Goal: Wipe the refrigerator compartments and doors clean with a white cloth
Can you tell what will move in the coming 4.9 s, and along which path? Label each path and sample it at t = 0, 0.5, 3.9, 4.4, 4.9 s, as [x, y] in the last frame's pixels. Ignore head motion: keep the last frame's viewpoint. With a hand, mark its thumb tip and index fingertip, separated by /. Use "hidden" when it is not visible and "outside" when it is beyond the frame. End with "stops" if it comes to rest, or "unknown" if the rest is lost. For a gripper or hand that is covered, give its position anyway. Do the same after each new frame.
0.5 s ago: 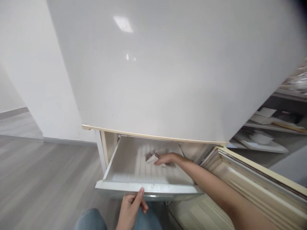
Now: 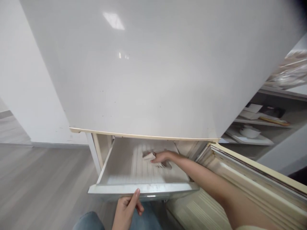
white cloth: [154, 155] [158, 151] [118, 175] [188, 171] [180, 188]
left hand: [140, 188]/[143, 211] [140, 186]/[144, 208] [98, 196]/[88, 188] stops

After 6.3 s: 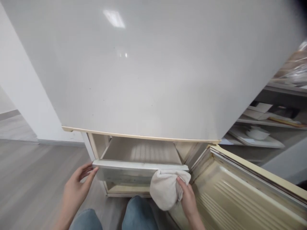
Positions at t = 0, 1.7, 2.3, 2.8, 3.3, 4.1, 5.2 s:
white cloth: hidden [174, 159] [154, 158] [119, 157] [161, 161] [160, 159] [130, 165]
clear plastic freezer drawer: [140, 162] [139, 154] stops
left hand: [98, 168]/[93, 165] [131, 194]/[132, 194] [131, 206]/[131, 201] [128, 202]/[128, 198] [126, 201]/[126, 197] [129, 203]/[129, 199] [130, 203]/[130, 198]

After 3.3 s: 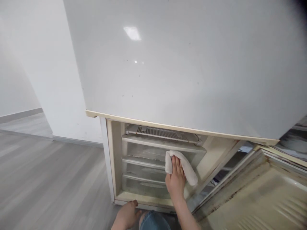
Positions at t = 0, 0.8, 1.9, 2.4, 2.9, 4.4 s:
white cloth: [182, 165] [180, 163] [144, 167] [133, 162] [136, 156] [189, 196]
left hand: [138, 211]/[137, 206] [141, 214]/[140, 209] [142, 215]/[142, 208] [141, 213]/[139, 207] [139, 209]/[138, 205] [151, 174]/[150, 169]
right hand: [171, 169]/[172, 155] [171, 171]/[166, 155] [135, 177]/[132, 162] [127, 174]/[123, 157] [128, 166]/[126, 150] [203, 190]/[192, 183]

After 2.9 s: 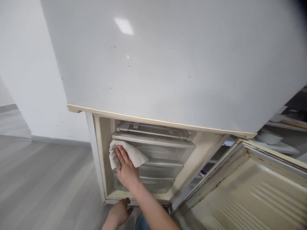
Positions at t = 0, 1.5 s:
white cloth: [128, 154] [179, 190]
left hand: [131, 207]/[130, 203] [144, 171]/[142, 166]
right hand: [119, 165]/[117, 148] [192, 182]/[182, 177]

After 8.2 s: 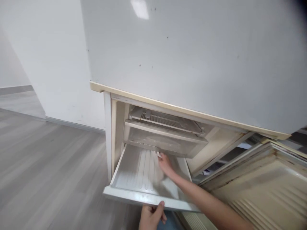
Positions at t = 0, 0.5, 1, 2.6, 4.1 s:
white cloth: [160, 160] [141, 153] [158, 156] [136, 160] [148, 177]
right hand: [160, 157]/[156, 155] [137, 152]/[136, 150] [157, 155]/[158, 152] [134, 169]/[130, 160] [151, 190]/[142, 180]

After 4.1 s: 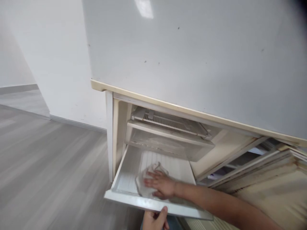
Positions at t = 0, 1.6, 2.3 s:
white cloth: [150, 180] [168, 178] [143, 192]
left hand: [167, 203]/[166, 225] [173, 215]/[172, 218] [172, 212]/[169, 216]
right hand: [153, 193]/[144, 182] [171, 179]/[169, 178] [134, 196]/[132, 200]

